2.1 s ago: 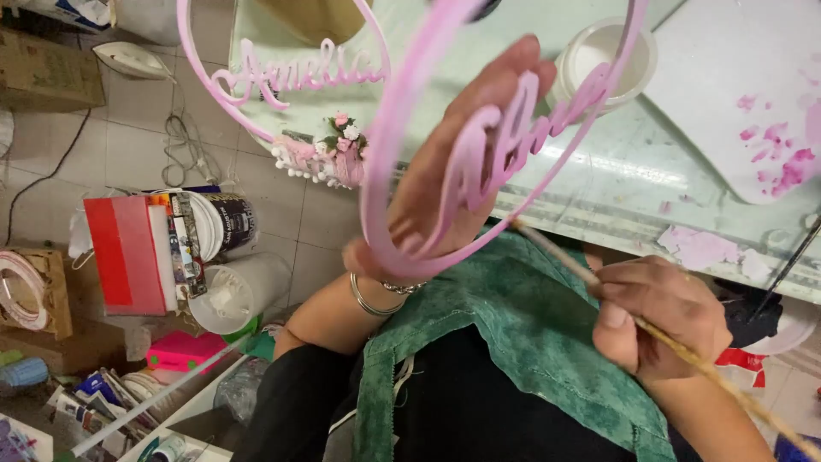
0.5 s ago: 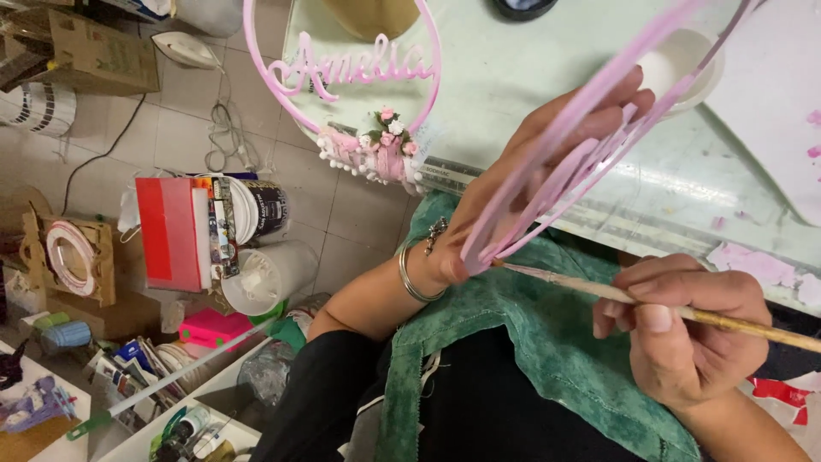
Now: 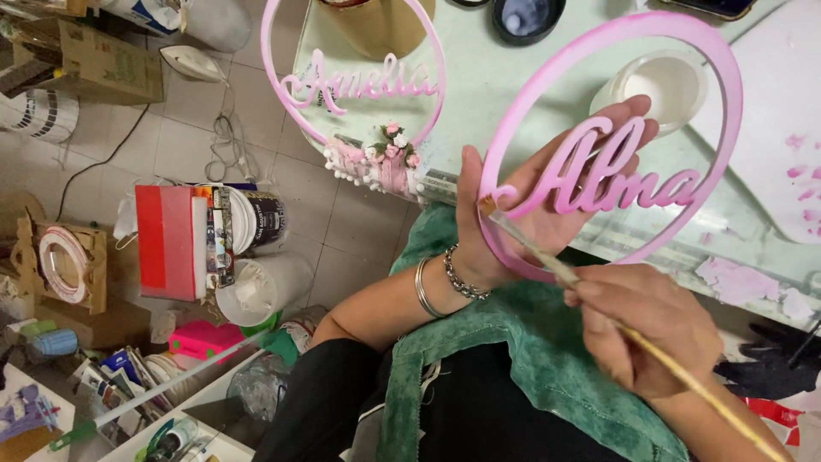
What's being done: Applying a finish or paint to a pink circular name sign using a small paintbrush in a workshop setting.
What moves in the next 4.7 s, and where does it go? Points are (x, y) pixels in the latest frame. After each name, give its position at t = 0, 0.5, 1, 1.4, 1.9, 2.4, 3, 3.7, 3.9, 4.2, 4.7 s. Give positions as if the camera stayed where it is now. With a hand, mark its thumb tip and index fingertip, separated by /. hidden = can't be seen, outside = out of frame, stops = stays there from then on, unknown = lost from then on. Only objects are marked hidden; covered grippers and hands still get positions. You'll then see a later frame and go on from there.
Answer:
pink circular Alma name sign: (611, 164) (609, 169) (584, 151) (560, 135) (542, 126) (536, 122) (528, 120) (527, 120) (532, 121) (542, 125) (601, 157)
wooden-handled paintbrush: (635, 334) (649, 327) (642, 342) (670, 355) (693, 349) (692, 361) (745, 315) (770, 322) (803, 302) outside (789, 326)
left hand: (465, 149)/(619, 112) (473, 133)/(623, 113) (464, 133)/(588, 99) (423, 132)/(555, 78) (403, 118)/(538, 58) (404, 123)/(525, 55) (398, 125)/(514, 54) (392, 114)/(512, 58) (398, 113)/(515, 62) (400, 127)/(522, 67) (510, 218)/(601, 145)
right hand: (585, 312)/(584, 290) (597, 295)/(589, 272) (585, 311)/(578, 289) (633, 333)/(622, 323) (668, 340)/(657, 331) (629, 331)/(630, 320) (710, 298)/(670, 320) (743, 296)/(702, 297) (773, 274)/(755, 268) outside (751, 294)/(741, 280)

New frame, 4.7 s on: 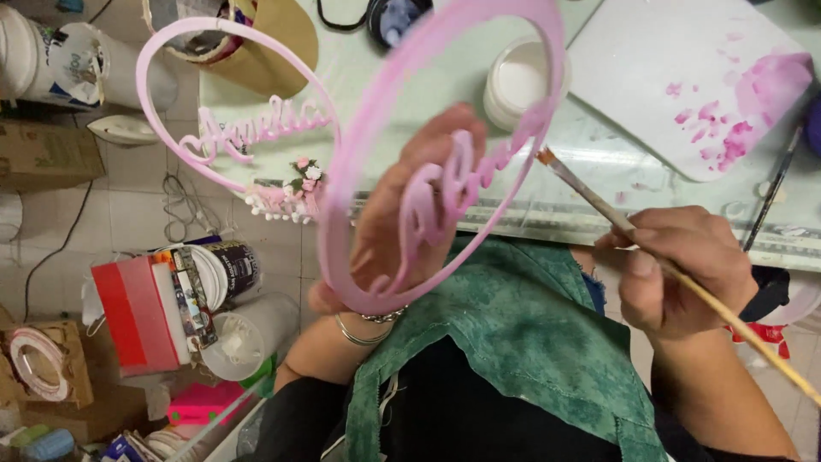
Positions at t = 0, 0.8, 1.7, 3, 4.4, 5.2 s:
pink circular Alma name sign: (449, 167) (464, 190) (478, 159) (483, 170) (464, 171) (475, 194)
wooden-handled paintbrush: (680, 275) (609, 286) (579, 272) (588, 318) (604, 328) (606, 346)
left hand: (384, 243)/(446, 156) (358, 309)/(472, 164) (405, 258)/(478, 134) (357, 182)/(473, 131) (386, 271)/(459, 111) (410, 304)/(471, 149)
right hand: (642, 253)/(634, 240) (585, 279)/(575, 280) (558, 276)/(540, 274) (561, 302)/(571, 287) (573, 315)/(581, 317) (574, 341)/(580, 331)

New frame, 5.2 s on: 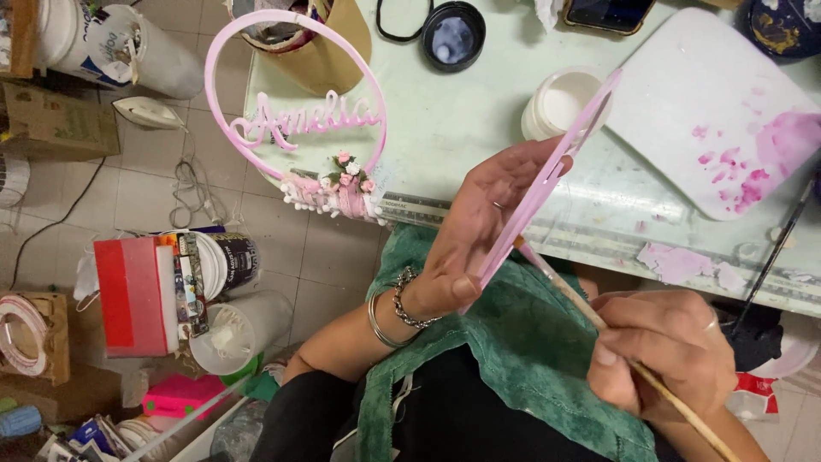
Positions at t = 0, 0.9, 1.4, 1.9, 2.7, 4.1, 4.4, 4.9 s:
pink circular Alma name sign: (539, 190) (549, 196) (538, 198) (536, 191) (533, 195) (580, 176) (588, 178) (593, 177)
wooden-handled paintbrush: (631, 354) (717, 301) (702, 293) (688, 323) (659, 343) (707, 266) (710, 253) (708, 254)
left hand: (474, 281)/(532, 153) (480, 275)/(540, 154) (415, 199)/(500, 150) (412, 199)/(498, 149) (466, 239)/(515, 165) (511, 252)/(546, 167) (509, 257)/(544, 179) (514, 254)/(550, 179)
right hand: (602, 347)/(605, 339) (693, 267)/(665, 271) (672, 255)/(631, 265) (654, 285)/(620, 295) (628, 305)/(609, 322) (693, 241)/(693, 247) (692, 230)/(699, 239) (692, 233)/(701, 242)

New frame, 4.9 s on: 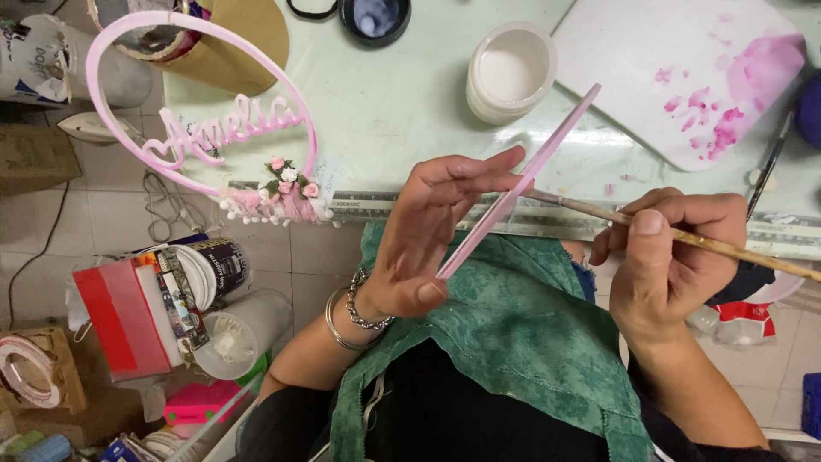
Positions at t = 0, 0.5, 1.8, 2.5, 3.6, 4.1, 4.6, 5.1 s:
pink circular Alma name sign: (520, 184) (522, 180) (513, 174) (500, 196) (492, 170) (496, 170) (502, 172) (507, 174)
wooden-handled paintbrush: (673, 234) (672, 228) (653, 253) (656, 254) (690, 220) (669, 222) (655, 237) (636, 247)
left hand: (439, 286)/(472, 189) (438, 283)/(477, 184) (436, 276)/(483, 163) (438, 282)/(485, 165) (420, 262)/(470, 159) (426, 254)/(469, 157) (431, 260)/(475, 157) (439, 265)/(482, 159)
right hand: (652, 215)/(666, 218) (641, 203)/(650, 211) (615, 218)/(600, 232) (615, 227)/(618, 229) (640, 194)/(641, 183) (605, 194)/(604, 187) stops

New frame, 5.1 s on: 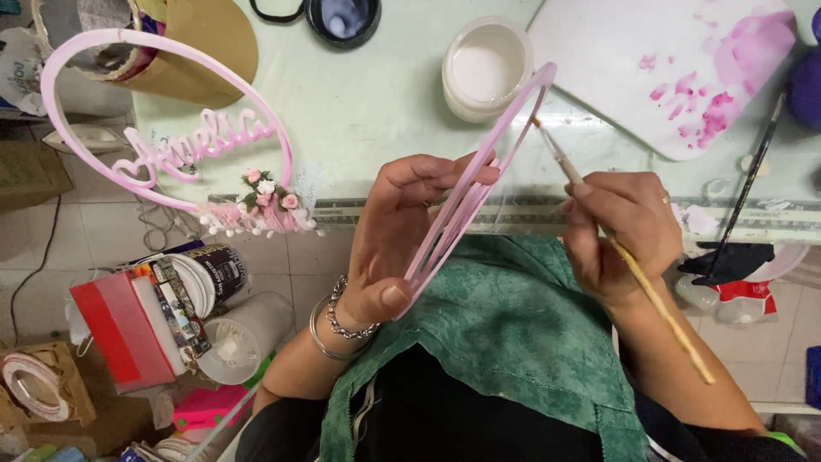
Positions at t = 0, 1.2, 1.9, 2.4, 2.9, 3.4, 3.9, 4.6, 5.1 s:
pink circular Alma name sign: (475, 193) (478, 192) (417, 219) (369, 224) (375, 239) (433, 252) (456, 266) (461, 257) (460, 248)
wooden-handled paintbrush: (622, 250) (625, 264) (668, 173) (561, 124) (590, 172) (673, 261) (674, 321) (647, 367) (633, 356)
left hand: (405, 296)/(451, 174) (408, 295)/(455, 171) (339, 322)/(376, 218) (295, 306)/(347, 207) (315, 322)/(350, 264) (395, 345)/(423, 268) (399, 352)/(444, 220) (401, 337)/(451, 203) (406, 324)/(453, 197)
right hand: (585, 192)/(583, 193) (562, 217)/(559, 218) (613, 121)/(599, 121) (536, 81)/(513, 83) (568, 124)/(554, 125) (675, 266)/(684, 253) (641, 316)/(647, 296) (572, 324)/(575, 313) (570, 328)/(571, 311)

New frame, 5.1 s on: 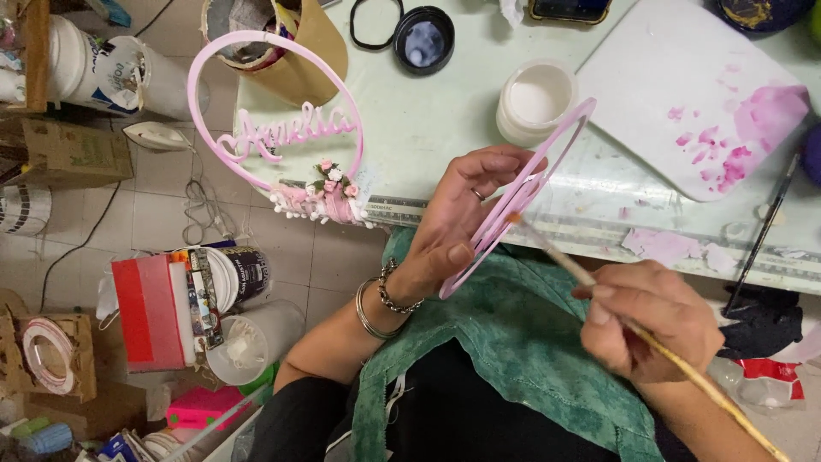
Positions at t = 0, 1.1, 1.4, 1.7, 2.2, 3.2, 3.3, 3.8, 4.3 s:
pink circular Alma name sign: (516, 199) (525, 215) (528, 216) (532, 216) (537, 211) (532, 192) (534, 193) (530, 190) (524, 192)
wooden-handled paintbrush: (648, 338) (679, 339) (688, 325) (717, 264) (718, 265) (625, 322) (627, 322) (632, 348) (678, 290)
left hand: (468, 247)/(512, 167) (498, 264)/(535, 177) (497, 264)/(536, 177) (499, 267)/(540, 175) (499, 262)/(538, 174) (488, 239)/(530, 164) (488, 239)/(531, 164) (485, 235)/(526, 163) (479, 233)/(526, 160)
right hand: (592, 309)/(594, 296) (644, 315)/(642, 310) (645, 301)/(633, 296) (701, 250)/(677, 245) (690, 247)/(694, 252) (593, 294)/(610, 289) (593, 296)/(608, 286) (579, 317)/(590, 308) (654, 280)/(673, 276)

